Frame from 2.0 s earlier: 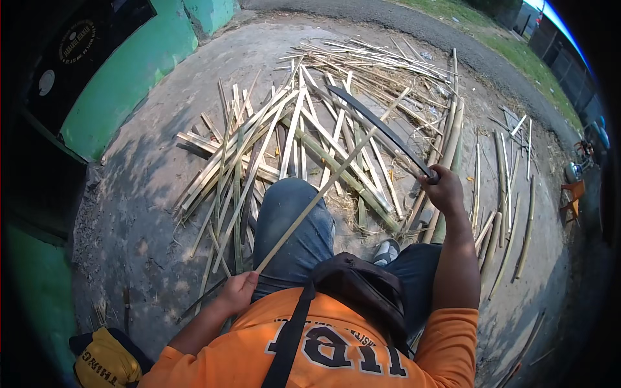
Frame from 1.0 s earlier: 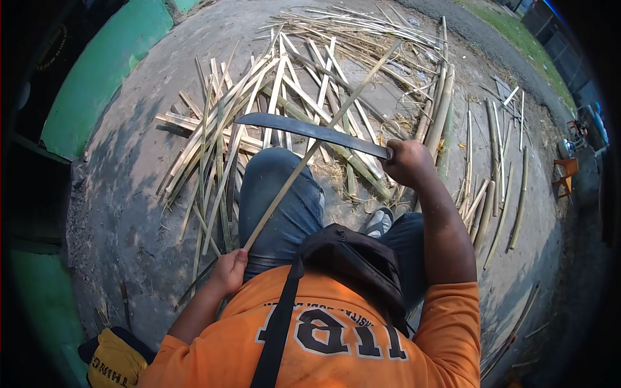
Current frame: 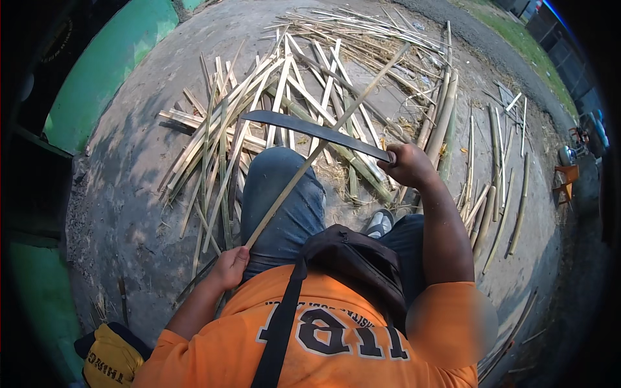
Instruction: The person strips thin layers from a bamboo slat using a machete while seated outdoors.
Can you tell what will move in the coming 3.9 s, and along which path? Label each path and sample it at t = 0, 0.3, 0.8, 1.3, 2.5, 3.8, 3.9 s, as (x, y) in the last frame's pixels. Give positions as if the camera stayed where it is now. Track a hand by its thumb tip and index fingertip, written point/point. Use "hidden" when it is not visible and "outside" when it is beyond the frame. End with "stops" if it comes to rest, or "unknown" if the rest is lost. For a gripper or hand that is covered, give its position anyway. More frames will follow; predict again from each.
machete: (325, 133) (327, 132) (333, 105) (337, 120) (335, 117) (321, 127) (317, 128)
right hand: (381, 163)/(390, 157) (380, 163)/(391, 157) (382, 158)/(390, 149) (394, 147)/(409, 144) (397, 147)/(405, 145) (385, 150)/(388, 152) (382, 151)/(386, 153)

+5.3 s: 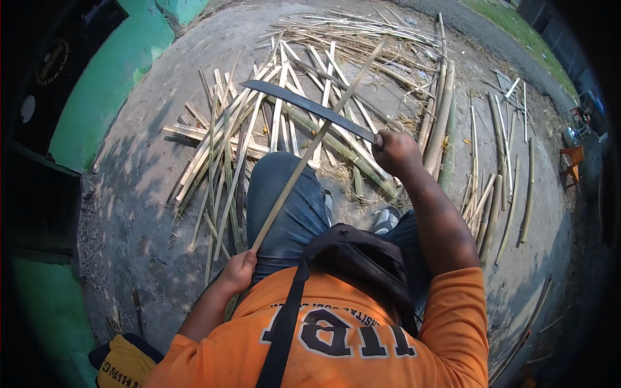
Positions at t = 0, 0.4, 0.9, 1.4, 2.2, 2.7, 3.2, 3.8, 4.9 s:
machete: (318, 110) (333, 101) (366, 82) (363, 67) (303, 123) (330, 103) (348, 90) (334, 94) (341, 87)
right hand: (376, 137)/(382, 143) (383, 132)/(386, 137) (404, 123)/(406, 129) (402, 117)/(405, 124) (380, 134)/(384, 136) (387, 133)/(389, 136) (396, 130)/(396, 133) (390, 134)/(391, 137) (397, 126)/(397, 130)

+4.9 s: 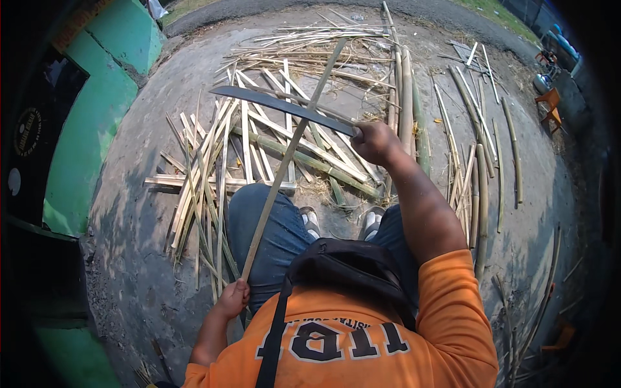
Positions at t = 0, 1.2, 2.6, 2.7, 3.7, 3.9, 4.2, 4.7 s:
machete: (293, 109) (306, 105) (313, 91) (297, 116) (391, 68) (451, 96) (452, 110) (441, 88)
narrow bamboo slat: (288, 155) (286, 160) (291, 152) (290, 153) (307, 156) (289, 155) (241, 150) (199, 242)
left hand: (241, 276)/(245, 294) (239, 273)/(245, 294) (239, 273)/(244, 292) (239, 272)/(243, 292) (240, 271)/(243, 288) (238, 270)/(245, 289) (208, 252)/(208, 265) (184, 234)/(170, 225)
right hand: (356, 132)/(357, 135) (368, 132)/(371, 134) (374, 122)/(375, 123) (367, 128)/(369, 131) (402, 121)/(404, 125) (420, 117)/(422, 120) (427, 112)/(431, 118) (409, 100)/(410, 108)

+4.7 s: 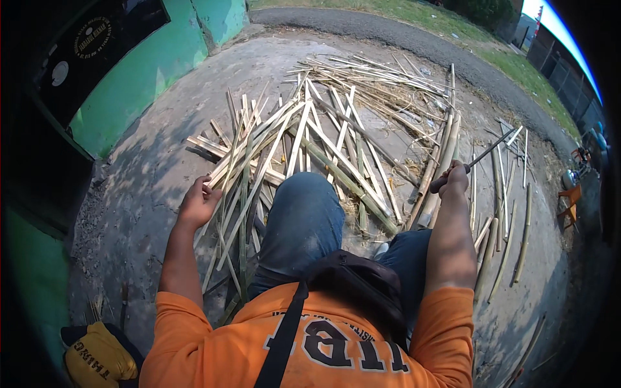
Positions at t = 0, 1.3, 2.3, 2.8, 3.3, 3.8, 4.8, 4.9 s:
machete: (482, 155) (424, 305) (425, 287) (440, 321) (472, 314) (472, 311) (501, 307) (504, 301)
right hand: (454, 157)/(453, 164) (403, 322)/(401, 330) (410, 310)/(410, 313) (423, 333)/(421, 341) (462, 326)/(459, 331) (471, 333)/(470, 337) (491, 319)/(489, 324) (496, 310)/(492, 315)

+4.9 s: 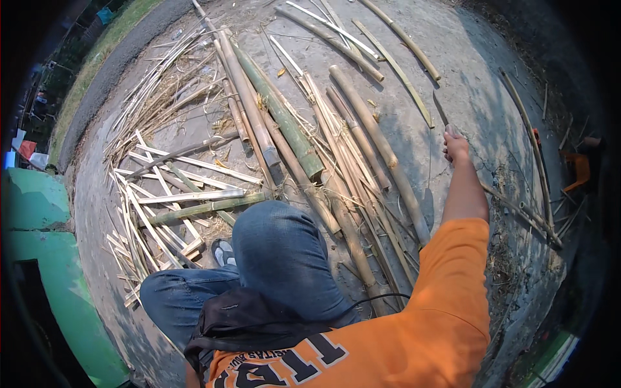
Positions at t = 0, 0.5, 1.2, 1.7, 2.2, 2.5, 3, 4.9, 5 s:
machete: (441, 113) (419, 94) (402, 123) (400, 154) (353, 95) (341, 103) (349, 105) (249, 50) (223, 55)
wide greenish bamboo slat: (398, 71) (398, 71) (398, 71) (398, 71) (398, 71) (398, 71) (398, 71) (201, 118) (179, 124)
right hand: (442, 131)/(445, 137) (436, 116)/(439, 115) (421, 143)/(420, 129) (428, 181)/(429, 166) (350, 128)/(359, 126) (349, 135)/(359, 132) (353, 134)/(360, 133) (311, 210)/(315, 191) (296, 219)/(297, 197)

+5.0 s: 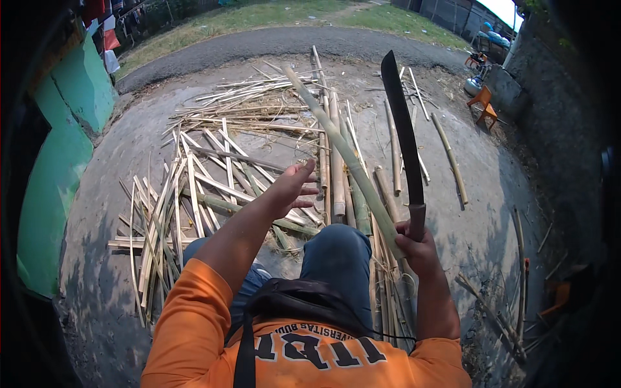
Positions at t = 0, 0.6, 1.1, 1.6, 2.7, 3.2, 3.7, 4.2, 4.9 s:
machete: (408, 141) (261, 175) (185, 137) (324, 104) (235, 147) (213, 210) (204, 224) (207, 225) (202, 224)
wide greenish bamboo slat: (344, 150) (217, 191) (192, 186) (124, 146) (194, 206) (202, 222) (198, 231) (206, 231) (201, 235)
left hand: (310, 158)/(307, 168) (186, 163)/(204, 160) (183, 183)/(217, 168) (99, 128)/(129, 117) (184, 274)/(198, 285) (193, 281)/(200, 296) (190, 280)/(192, 292) (197, 281)/(198, 294) (198, 282)/(198, 294)
right hand: (400, 236)/(400, 227) (321, 229)/(318, 219) (238, 199)/(252, 189) (350, 177)/(350, 182) (295, 201)/(306, 198) (261, 214)/(271, 213) (255, 219)/(266, 218) stops

